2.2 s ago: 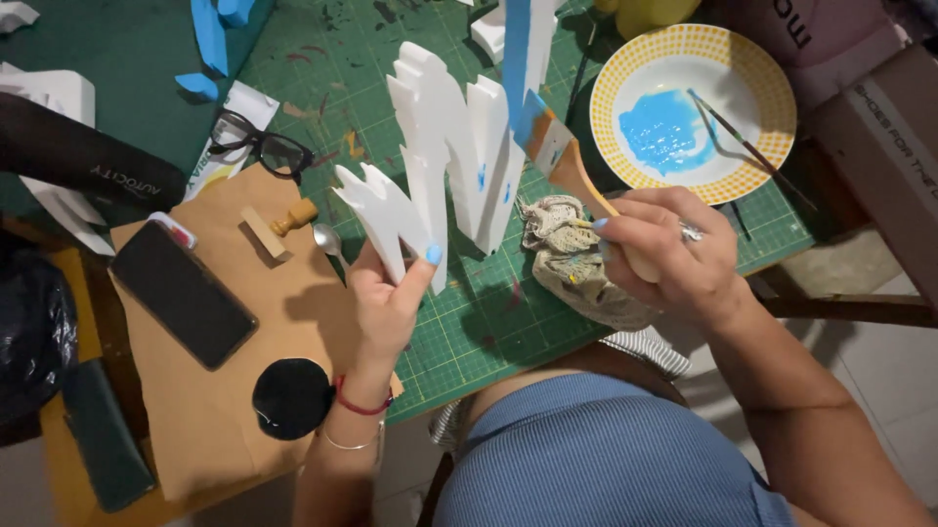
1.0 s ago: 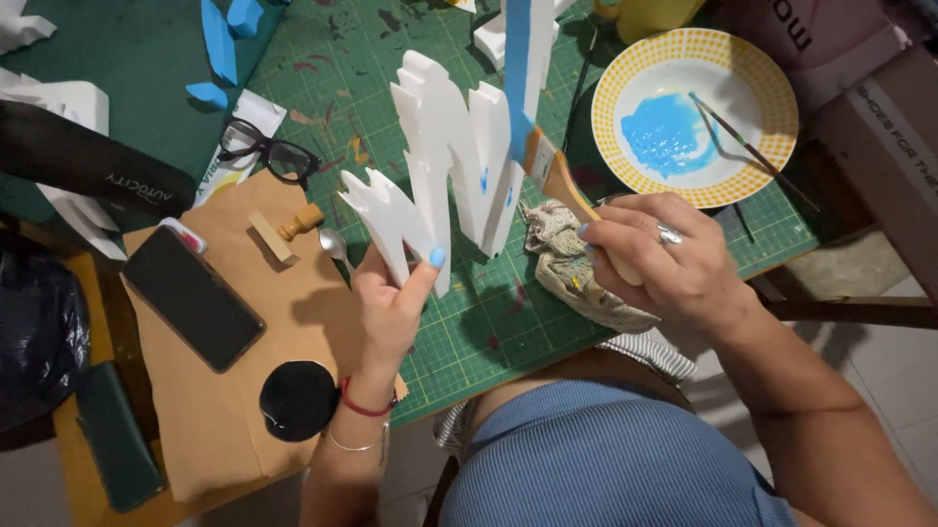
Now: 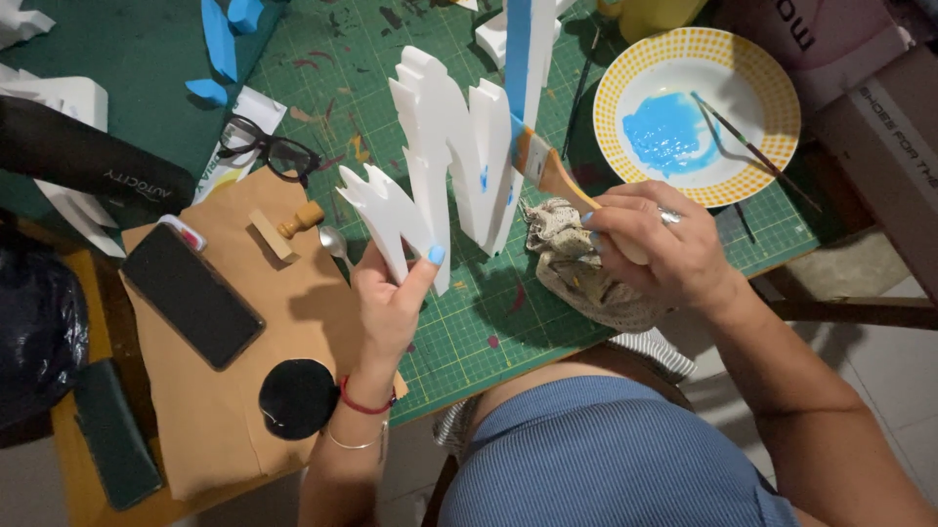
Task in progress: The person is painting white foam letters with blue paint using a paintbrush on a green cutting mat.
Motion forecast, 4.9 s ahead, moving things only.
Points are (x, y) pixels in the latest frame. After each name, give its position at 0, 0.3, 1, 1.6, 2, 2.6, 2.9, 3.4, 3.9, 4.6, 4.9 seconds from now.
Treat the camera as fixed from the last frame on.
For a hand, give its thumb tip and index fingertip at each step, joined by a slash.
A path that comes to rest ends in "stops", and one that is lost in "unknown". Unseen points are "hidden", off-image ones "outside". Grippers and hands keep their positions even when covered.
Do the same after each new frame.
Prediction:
white zigzag foam letter: (460, 154) (461, 154) (463, 155) (457, 153) (442, 149) (394, 150) (390, 154) (390, 162) (404, 173) (412, 185) (417, 186)
wide wooden paintbrush: (567, 187) (565, 205) (558, 214) (568, 219) (597, 212) (607, 214) (584, 223) (568, 233) (539, 249) (520, 224) (540, 243)
left hand: (431, 251)/(418, 245) (431, 251)/(418, 245) (433, 250)/(420, 245) (431, 248)/(418, 243) (421, 242)/(413, 249) (392, 239)/(373, 201) (400, 237)/(391, 213) (400, 239)/(384, 203) (412, 248)/(397, 202) stops
right hand: (600, 229)/(586, 219) (598, 237)/(584, 226) (580, 245)/(568, 230) (597, 259)/(588, 242) (636, 249)/(626, 242) (686, 274)/(673, 252) (669, 293)/(658, 264) (650, 293)/(635, 269) (604, 306)/(595, 298) (592, 289)/(568, 259) (612, 305)/(596, 280)

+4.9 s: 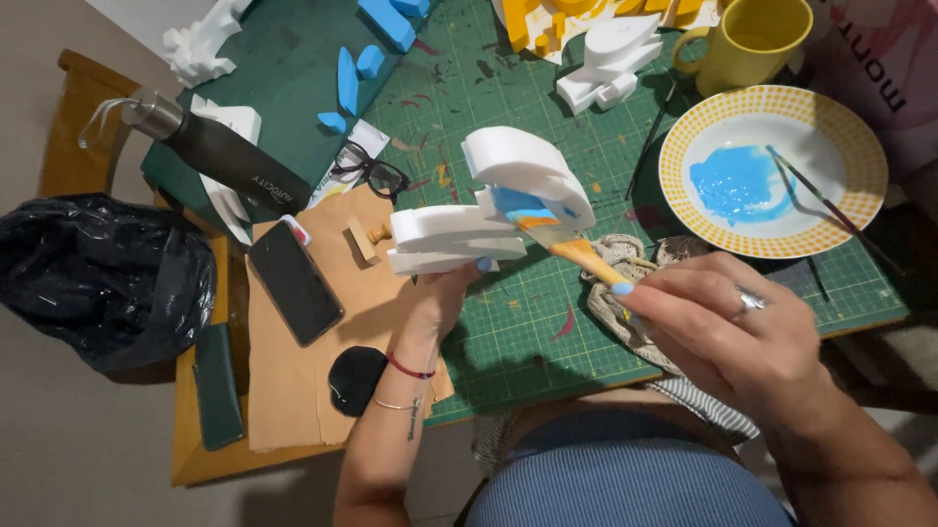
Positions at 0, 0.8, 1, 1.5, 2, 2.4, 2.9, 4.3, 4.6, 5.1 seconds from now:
wide wooden paintbrush: (580, 255) (579, 249) (591, 245) (586, 248) (592, 237) (584, 221) (592, 224) (582, 206) (587, 209) (611, 217)
left hand: (479, 262)/(471, 225) (481, 261)/(471, 222) (482, 261)/(474, 224) (482, 257)/(470, 221) (483, 257)/(468, 220) (492, 262)/(462, 218) (479, 257)/(464, 217) (500, 263)/(470, 227) (497, 259)/(470, 227) (477, 253)/(465, 229)
right hand: (640, 316)/(626, 292) (649, 315)/(627, 291) (659, 313)/(644, 293) (651, 303)/(631, 285) (645, 293)/(633, 277) (624, 268)/(612, 254) (647, 266)/(634, 248) (623, 250)/(609, 236) (638, 247)/(620, 232) (666, 265)/(645, 250)

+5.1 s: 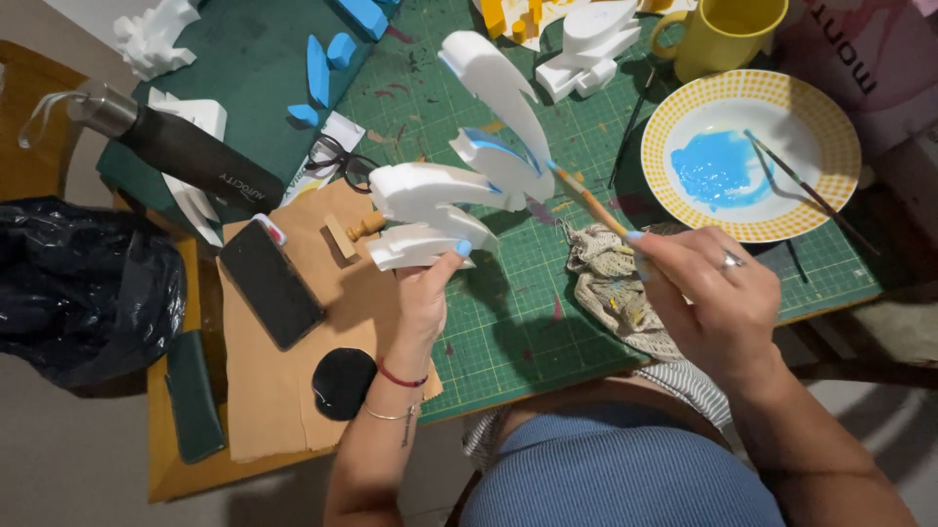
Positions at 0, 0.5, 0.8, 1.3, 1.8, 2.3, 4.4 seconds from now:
white zigzag foam letter: (466, 183) (478, 179) (485, 181) (460, 177) (447, 206) (440, 192) (524, 223)
wide wooden paintbrush: (598, 208) (572, 187) (560, 181) (593, 195) (658, 245) (629, 225) hidden
left hand: (461, 248)/(447, 224) (480, 259)/(456, 246) (485, 260)/(462, 252) (460, 254)/(448, 235) (455, 266)/(429, 219) (453, 257)/(426, 212) (503, 259)/(507, 257)
right hand: (654, 254)/(633, 240) (614, 234)/(600, 232) (599, 227)/(585, 223) (649, 254)/(640, 239) (734, 304)/(727, 290) (688, 291)/(682, 267) unknown

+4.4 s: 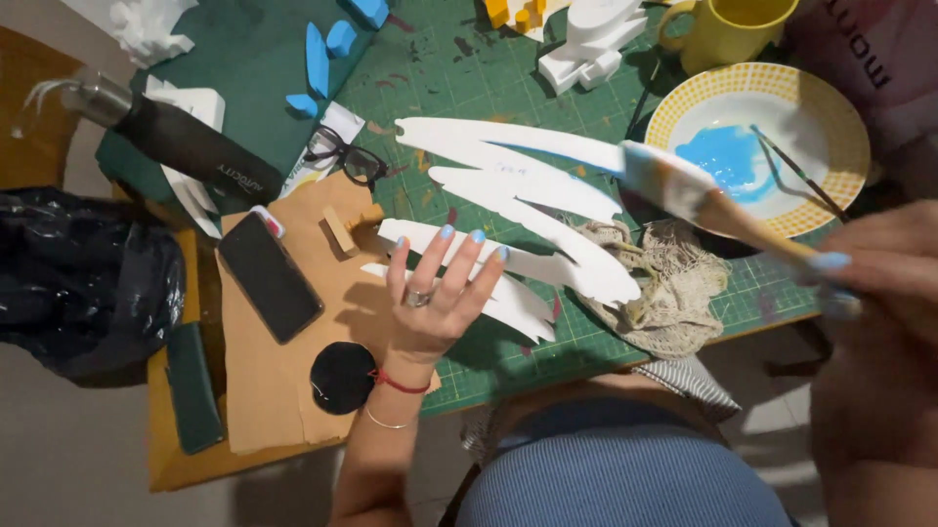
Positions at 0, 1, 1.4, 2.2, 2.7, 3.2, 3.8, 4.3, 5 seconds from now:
white zigzag foam letter: (516, 214) (527, 225) (531, 226) (525, 223) (523, 221) (518, 222) (485, 192) (404, 161) (373, 196)
wide wooden paintbrush: hidden (629, 192) (605, 185) (635, 190) (635, 219) (595, 224) (741, 131) (633, 85) (528, 208)
left hand: (495, 251)/(498, 249) (524, 272)/(498, 277) (517, 272)/(529, 267) (519, 273)/(509, 261) (504, 268)/(508, 264) (501, 263)/(510, 263) (421, 236)/(423, 218) (393, 227)/(380, 188) (383, 238)/(415, 227)

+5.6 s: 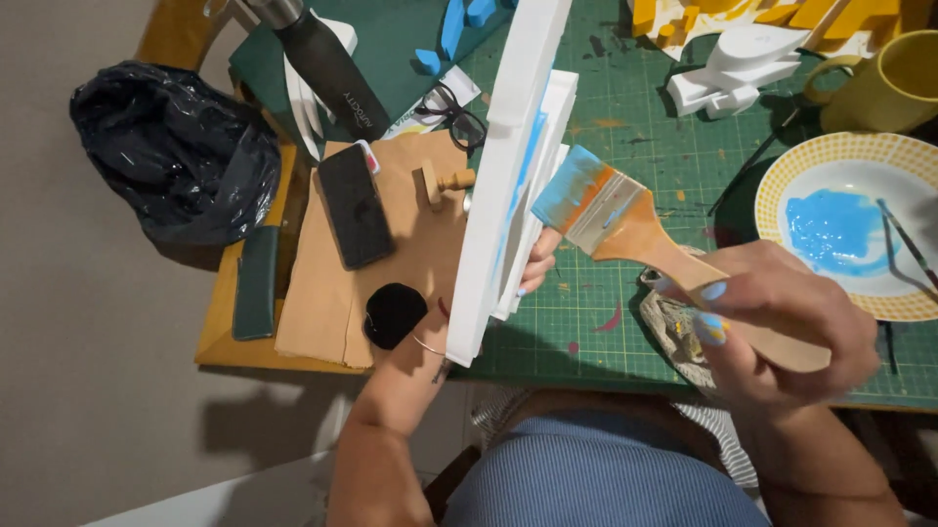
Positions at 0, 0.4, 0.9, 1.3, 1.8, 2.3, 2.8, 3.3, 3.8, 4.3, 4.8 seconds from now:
white zigzag foam letter: (509, 183) (510, 187) (513, 182) (510, 181) (523, 200) (543, 183) (561, 163) (602, 176) (608, 175) (616, 177) (596, 176)
wide wooden paintbrush: (655, 246) (612, 250) (627, 290) (657, 260) (666, 176) (846, 189) outside (893, 238) (927, 250) outside outside
left hand: (493, 236)/(526, 258) (506, 247)/(519, 260) (501, 241)/(528, 261) (488, 237)/(530, 263) (483, 210)/(568, 243) (438, 179)/(518, 192) (494, 181)/(490, 163) (536, 203)/(523, 163) (535, 213)/(522, 181) (548, 230)/(526, 181) (544, 223)/(539, 188)
right hand: (704, 309)/(719, 284) (651, 301)/(665, 284) (673, 349)/(679, 327) (712, 317)/(713, 301) (741, 186)/(745, 180) (917, 219)/(918, 222) outside (917, 248)/(932, 245) outside/(936, 266) outside outside

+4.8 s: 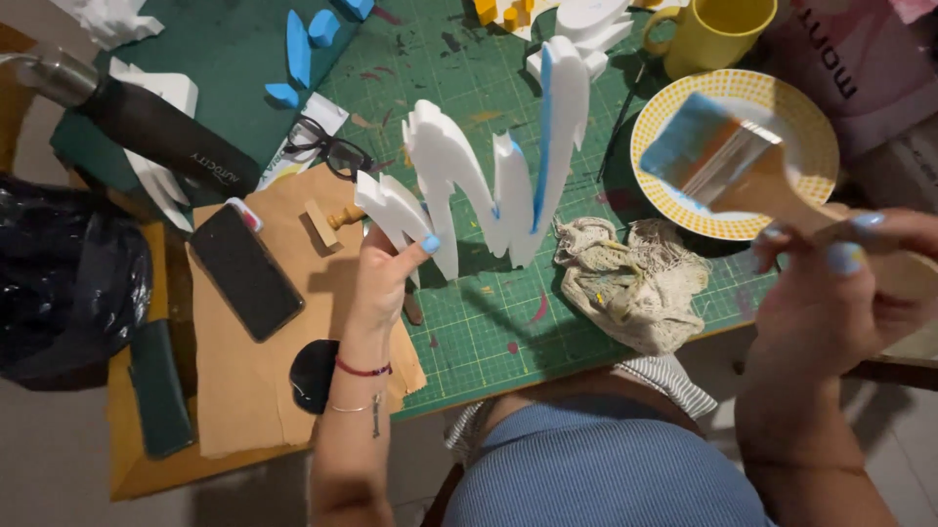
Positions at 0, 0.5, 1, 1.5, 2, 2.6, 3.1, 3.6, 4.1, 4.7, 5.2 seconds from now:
white zigzag foam letter: (472, 179) (472, 193) (470, 194) (464, 177) (464, 175) (453, 176) (470, 174) (471, 172) (469, 171) (475, 144) (487, 147)
wide wooden paintbrush: (784, 198) (667, 243) (594, 226) (593, 204) (578, 189) (571, 224) (587, 68) (598, 63) (605, 75) (694, 45) outside
left hand: (435, 240)/(422, 205) (430, 243)/(418, 212) (433, 248)/(412, 207) (436, 229)/(410, 204) (442, 233)/(419, 213) (431, 229)/(405, 209) (439, 235)/(428, 205) (440, 236)/(427, 213) (442, 237)/(431, 213) (434, 246)/(401, 222) (443, 245)/(414, 219)
right hand: (837, 245)/(863, 230) (719, 299)/(725, 277) (633, 280)/(627, 260) (631, 235)/(624, 212) (602, 216)/(624, 211) (581, 244)/(584, 230) (594, 130)/(604, 92) (607, 121)/(614, 88) (619, 125)/(622, 99) (756, 75)/(749, 72) outside

